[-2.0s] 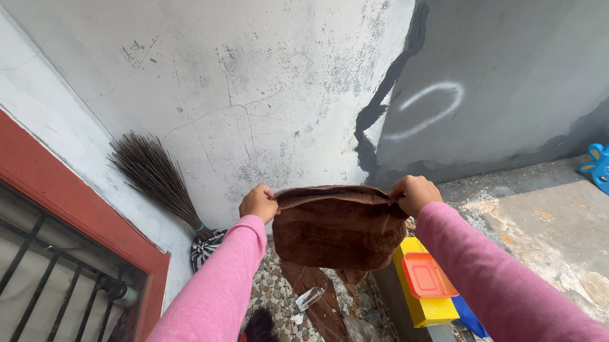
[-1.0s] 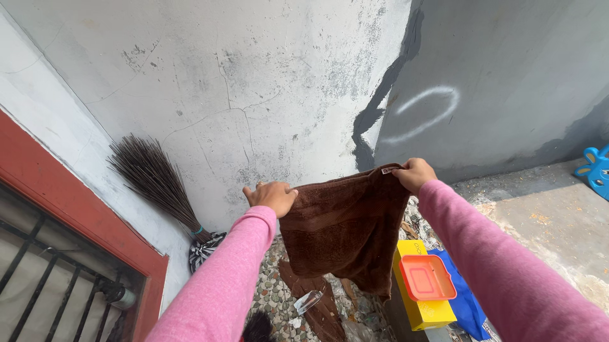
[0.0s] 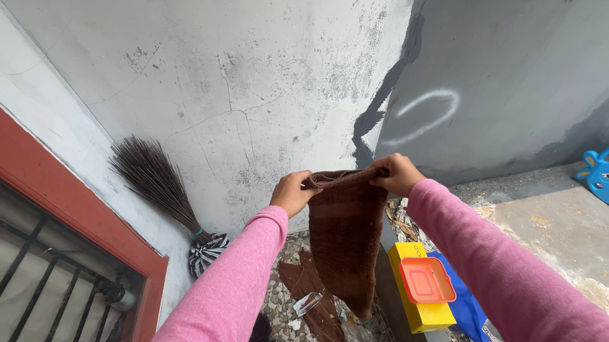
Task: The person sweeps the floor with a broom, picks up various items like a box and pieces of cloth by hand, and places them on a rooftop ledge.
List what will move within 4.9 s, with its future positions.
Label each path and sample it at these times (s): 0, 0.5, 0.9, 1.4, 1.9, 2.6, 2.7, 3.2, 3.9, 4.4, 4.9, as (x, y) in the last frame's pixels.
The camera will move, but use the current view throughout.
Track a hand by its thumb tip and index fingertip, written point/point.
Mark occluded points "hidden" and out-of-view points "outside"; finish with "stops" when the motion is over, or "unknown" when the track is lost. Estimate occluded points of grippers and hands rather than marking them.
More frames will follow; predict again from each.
brown towel: (346, 236) (349, 218) (364, 185) (356, 246) (353, 206) (345, 223) (351, 216) (370, 190) (361, 211) (354, 214) (370, 173)
left hand: (322, 189)/(318, 186) (341, 188)/(343, 178) (341, 230)/(323, 223) (338, 174)/(350, 185) (330, 174)/(321, 176) (320, 200)/(319, 181) (322, 193)/(316, 177) (351, 212)/(337, 182) (336, 193)/(306, 171) (330, 207)/(326, 176) (334, 138)/(339, 163)
right hand: (374, 184)/(366, 174) (359, 185)/(354, 173) (375, 96)/(368, 112) (402, 174)/(368, 203) (370, 183)/(372, 147) (378, 198)/(381, 178) (378, 189)/(380, 170) (388, 112)/(386, 110) (378, 183)/(379, 153) (374, 212)/(366, 166) (371, 166)/(378, 143)

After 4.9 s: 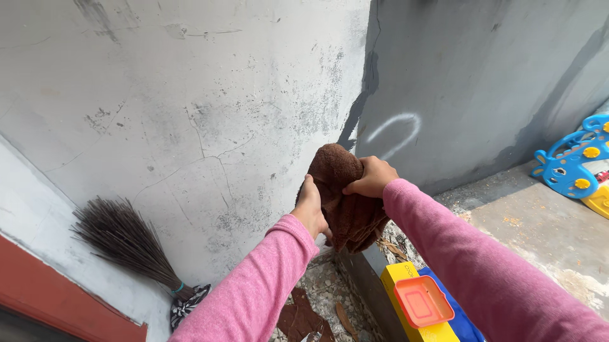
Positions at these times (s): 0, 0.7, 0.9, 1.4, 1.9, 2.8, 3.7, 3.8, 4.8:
brown towel: (347, 201) (463, 62) (491, 26) outside outside outside outside outside hidden
left hand: (308, 172)/(317, 194) (382, 58)/(415, 69) (435, 1)/(472, 11) outside outside (346, 1)/(375, 4) (332, 28)/(332, 43) (318, 39)/(313, 52) (262, 261)/(259, 260)
right hand: (346, 195)/(351, 171) (476, 38)/(478, 49) outside/(494, 8) outside outside outside outside outside (353, 239)/(361, 227)

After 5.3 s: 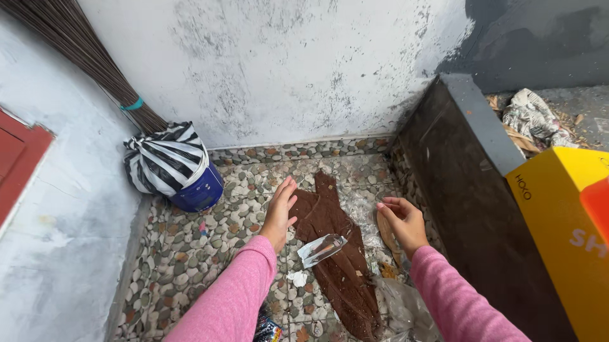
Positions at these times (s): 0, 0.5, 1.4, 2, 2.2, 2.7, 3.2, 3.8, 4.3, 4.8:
left hand: (291, 185)/(288, 177) (303, 207)/(300, 200) unknown
right hand: (380, 207)/(382, 202) (342, 264)/(350, 252) outside unknown

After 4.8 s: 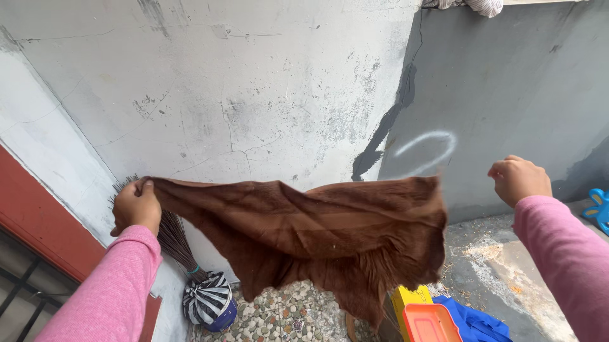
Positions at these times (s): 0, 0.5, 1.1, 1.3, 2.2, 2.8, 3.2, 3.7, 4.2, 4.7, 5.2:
torn brown cloth: (319, 237) (233, 262) (329, 215) (354, 200) (337, 222) (330, 228) (312, 214) (320, 229) (324, 239) (331, 277) (322, 238)
left hand: (155, 187)/(156, 188) (282, 176)/(282, 172) (287, 234)/(278, 235) (287, 225)/(275, 221) (248, 135)/(250, 129) (335, 160)/(340, 152) (302, 161)/(310, 151) (271, 187)/(273, 177) (279, 201)/(275, 188) (304, 209)/(307, 214) (294, 208)/(291, 201)
right hand: (494, 185)/(485, 183) (303, 198)/(303, 162) (332, 114)/(324, 120) (397, 90)/(388, 95) (467, 94)/(463, 96) (343, 147)/(337, 144) (358, 188)/(352, 178) (369, 171)/(363, 163) (378, 168)/(367, 166) (347, 204)/(347, 208) (363, 193)/(361, 189)

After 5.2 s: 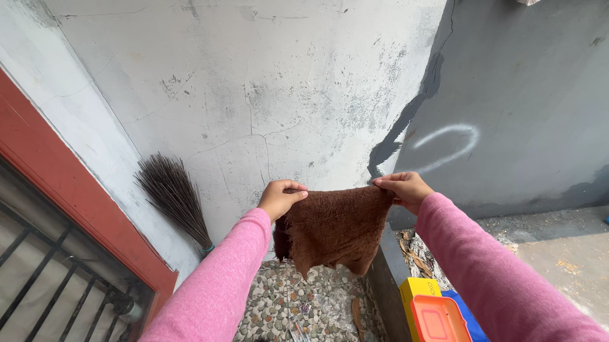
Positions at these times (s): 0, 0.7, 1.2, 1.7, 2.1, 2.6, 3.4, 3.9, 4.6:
torn brown cloth: (333, 228) (342, 212) (347, 229) (348, 223) (339, 195) (366, 190) (431, 115) (600, 4) outside
left hand: (307, 196)/(304, 190) (300, 172)/(297, 173) (314, 203)/(289, 193) (317, 195)/(297, 205) (315, 165)/(328, 173) (356, 165)/(332, 163) (426, 86)/(417, 91) outside outside
right hand: (377, 186)/(374, 182) (388, 158)/(381, 161) (371, 191)/(371, 185) (367, 182)/(381, 178) (332, 185)/(346, 171) (380, 166)/(373, 152) (442, 107)/(436, 102) outside outside

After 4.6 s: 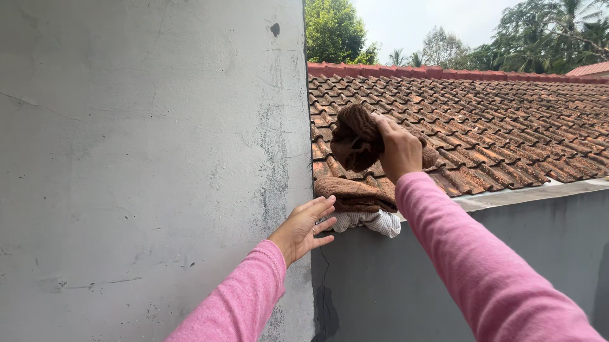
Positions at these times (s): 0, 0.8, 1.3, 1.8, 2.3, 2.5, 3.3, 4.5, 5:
torn brown cloth: (366, 140) (342, 184) (356, 194) hidden hidden hidden hidden hidden hidden
left hand: (331, 199)/(324, 199) (313, 203)/(310, 204) (311, 230)/(301, 222) outside outside outside outside outside outside
right hand: (385, 144)/(376, 121) (365, 196)/(340, 169) (382, 207)/(365, 167) (373, 316)/(393, 287) outside outside outside outside outside

